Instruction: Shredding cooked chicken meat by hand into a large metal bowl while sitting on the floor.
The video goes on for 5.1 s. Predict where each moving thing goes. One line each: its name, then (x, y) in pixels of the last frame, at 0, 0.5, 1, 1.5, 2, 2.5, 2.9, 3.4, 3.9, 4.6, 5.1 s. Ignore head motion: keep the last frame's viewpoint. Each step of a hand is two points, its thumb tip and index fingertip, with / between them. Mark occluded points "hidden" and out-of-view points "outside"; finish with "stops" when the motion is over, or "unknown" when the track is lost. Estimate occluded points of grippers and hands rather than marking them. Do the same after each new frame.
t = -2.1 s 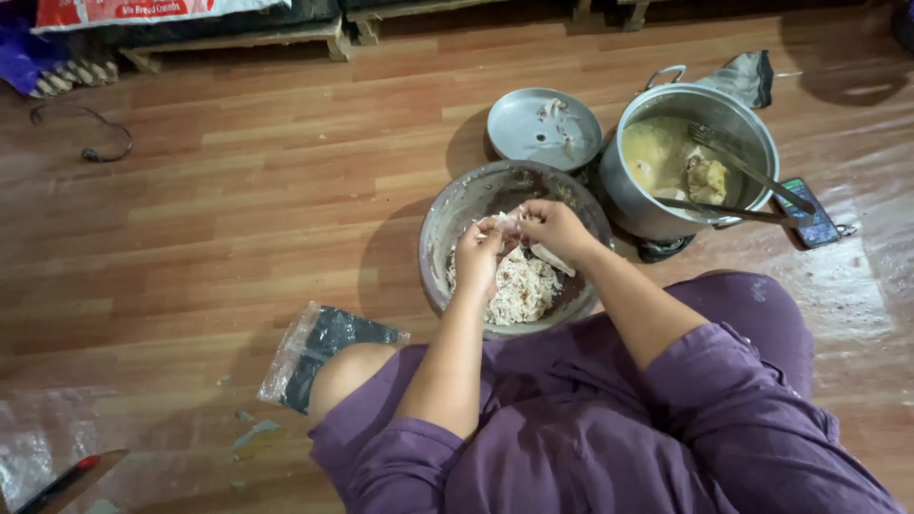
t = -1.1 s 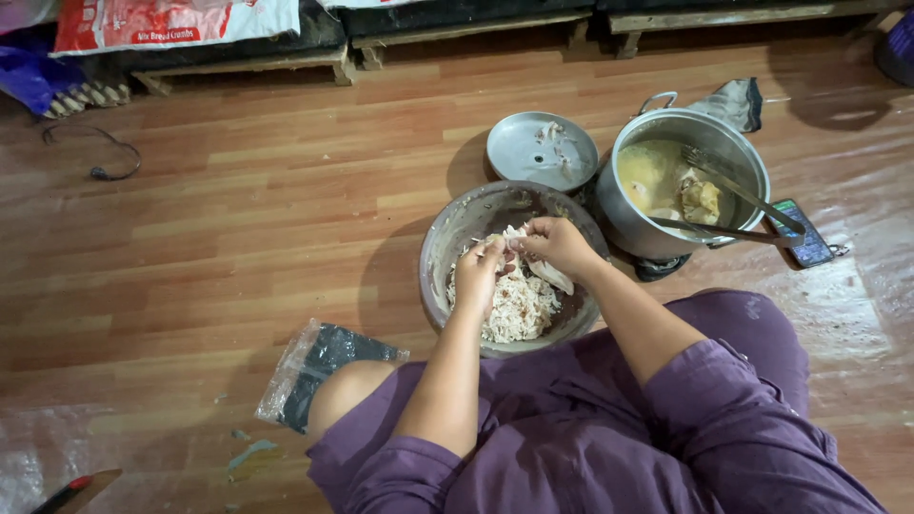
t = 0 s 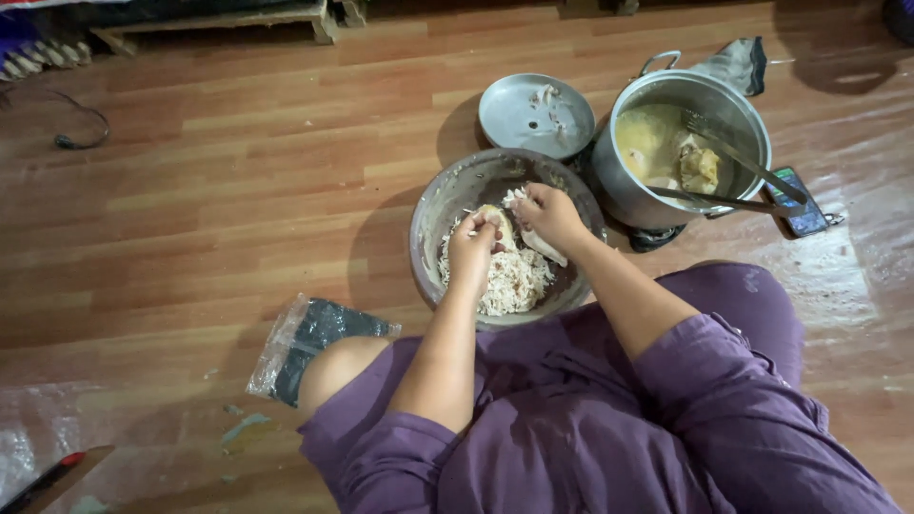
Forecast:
small piece of cooked chicken: (490, 217) (496, 225) (506, 216) (510, 220) (514, 220) (502, 217) (496, 218) (498, 219) (495, 221) (506, 221) (504, 220)
left hand: (495, 220)/(493, 219) (490, 220)/(499, 219) (513, 219)/(514, 218) (510, 222)/(493, 213) (516, 217)/(514, 216) (518, 221)/(502, 216) (511, 218)/(487, 210) (512, 227)/(488, 213) (508, 222)/(487, 215) (504, 223)/(502, 213) (517, 218)/(502, 208)
right hand: (518, 205)/(523, 214) (503, 232)/(503, 209) (517, 223)/(514, 210) (526, 228)/(525, 208) (527, 220)/(534, 217) (528, 217)/(528, 208) (524, 223)/(515, 217) (526, 226)/(525, 221) (525, 225)/(524, 218) (530, 215)/(523, 205) (521, 221)/(518, 211)

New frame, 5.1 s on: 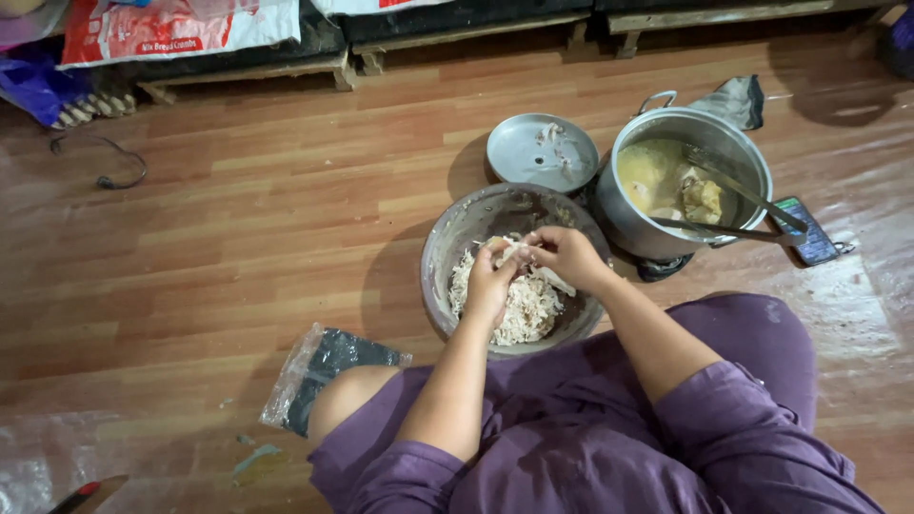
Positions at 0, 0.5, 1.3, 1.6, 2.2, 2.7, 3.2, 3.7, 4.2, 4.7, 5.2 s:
left hand: (522, 250)/(508, 242) (504, 253)/(507, 246) (511, 255)/(514, 251) (513, 261)/(512, 248) (508, 261)/(507, 240) (522, 260)/(495, 245) (506, 262)/(513, 243) (507, 255)/(511, 250) (507, 258)/(506, 249) (512, 259)/(493, 243) (505, 255)/(478, 246)
right hand: (526, 254)/(523, 244) (529, 257)/(526, 249) (532, 248)/(527, 243) (540, 240)/(538, 242) (535, 250)/(529, 247) (539, 248)/(524, 238) (528, 256)/(521, 242) (536, 244)/(531, 239) (529, 251)/(523, 247) (527, 255)/(526, 250) (523, 259)/(520, 251)

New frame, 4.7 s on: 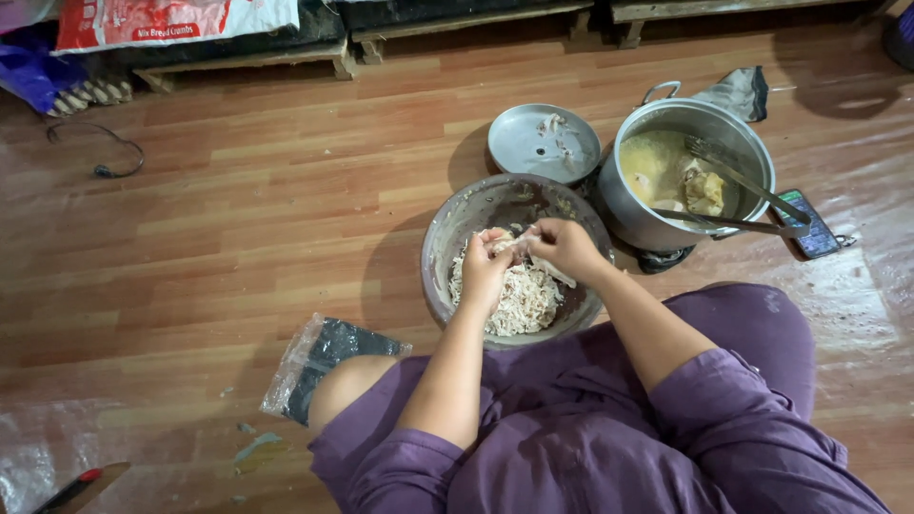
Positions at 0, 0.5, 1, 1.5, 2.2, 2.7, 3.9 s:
left hand: (514, 249)/(495, 233) (507, 246)/(480, 236) (507, 246)/(489, 233) (517, 248)/(505, 237) (510, 247)/(510, 240) (512, 249)/(492, 228) (506, 248)/(475, 229)

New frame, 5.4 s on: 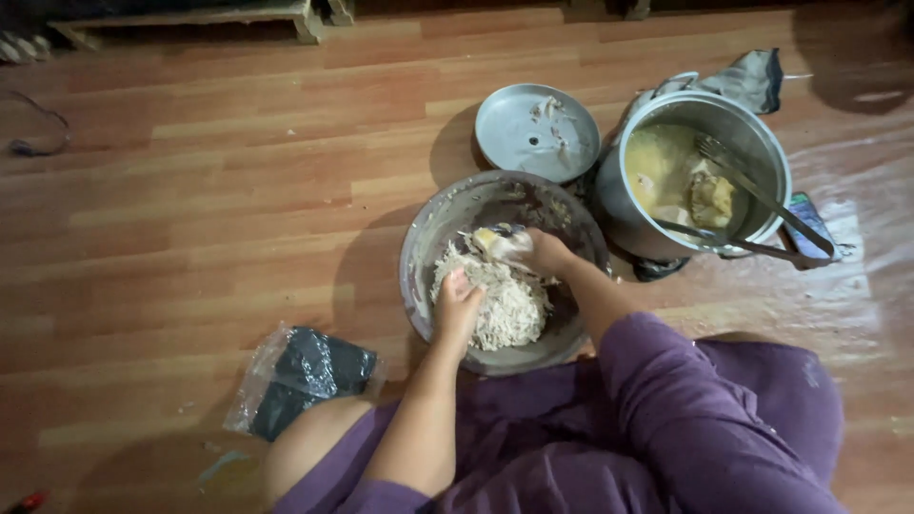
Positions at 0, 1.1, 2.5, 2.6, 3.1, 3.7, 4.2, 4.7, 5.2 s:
chunk of white cooked chicken: (511, 247) (458, 283) (521, 325) (523, 323) (489, 329) (487, 334) (466, 340) (494, 348) (473, 331)
left hand: (483, 288)/(460, 269) (434, 251)/(448, 257) (502, 264)/(498, 274) (491, 269)/(495, 279) (477, 288)/(476, 263) (498, 289)/(494, 288) (477, 289)/(465, 278) (485, 286)/(486, 281) (487, 289)/(478, 283)
right hand: (516, 254)/(525, 236) (528, 257)/(543, 250) (512, 295)/(511, 273) (514, 286)/(513, 272) (532, 274)/(522, 257) (509, 290)/(508, 282) (553, 260)/(529, 242) (502, 304)/(498, 285) (523, 289)/(518, 281)

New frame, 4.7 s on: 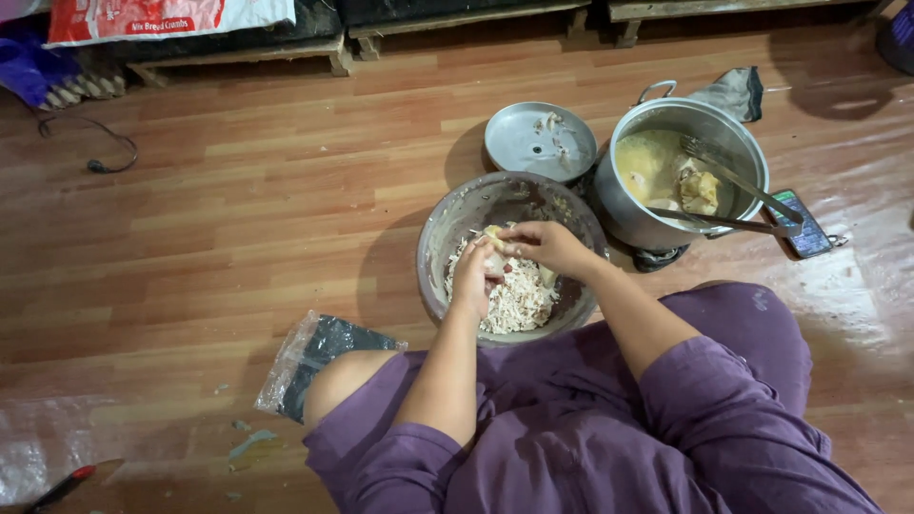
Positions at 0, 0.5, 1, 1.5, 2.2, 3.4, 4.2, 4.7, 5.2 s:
chunk of white cooked chicken: (493, 257) (478, 257) (487, 256) (502, 241) (504, 241) (505, 237) (487, 256) stops
left hand: (490, 243)/(491, 240) (493, 251)/(485, 247) (492, 260)/(483, 246) (503, 256)/(494, 236) (507, 255)/(505, 250) (482, 261)/(484, 256) (484, 249)/(474, 239) stops
right hand: (504, 253)/(501, 241) (522, 243)/(518, 237) (526, 249)/(528, 245) (517, 254)/(514, 238) (513, 250)/(516, 237) (522, 237)/(512, 234) (519, 233)/(514, 224) (506, 248)/(504, 247) (522, 224)/(516, 222)

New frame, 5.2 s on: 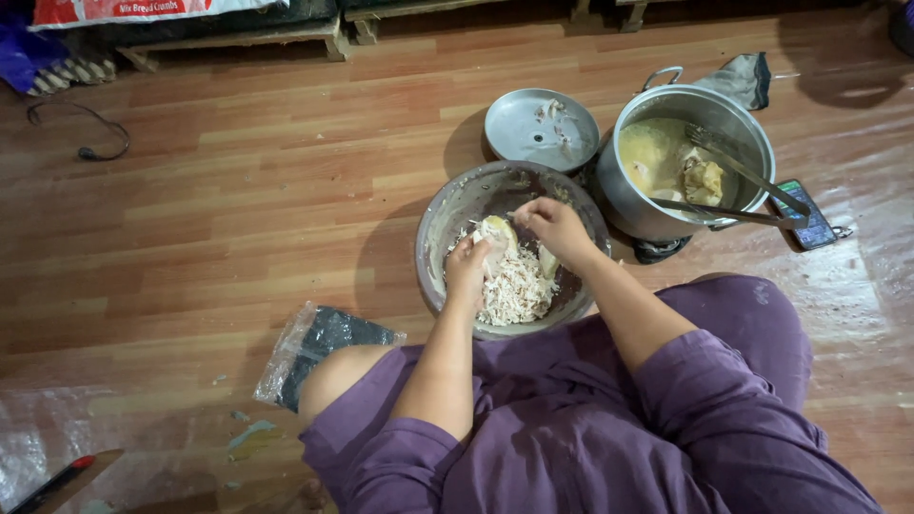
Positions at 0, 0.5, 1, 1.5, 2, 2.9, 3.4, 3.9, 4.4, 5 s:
chunk of white cooked chicken: (488, 247) (493, 238) (491, 243) (494, 241) (491, 240) (492, 241) (492, 237) (478, 241) (495, 227) (480, 238)
right hand: (523, 216)/(517, 214) (509, 236)/(505, 231) (514, 240)/(509, 240) (526, 220)/(521, 220) (542, 205)/(532, 205) (519, 223)/(510, 216) (514, 230)/(508, 230) (534, 214)/(528, 213) (525, 213)/(519, 210) (529, 211)/(525, 201)

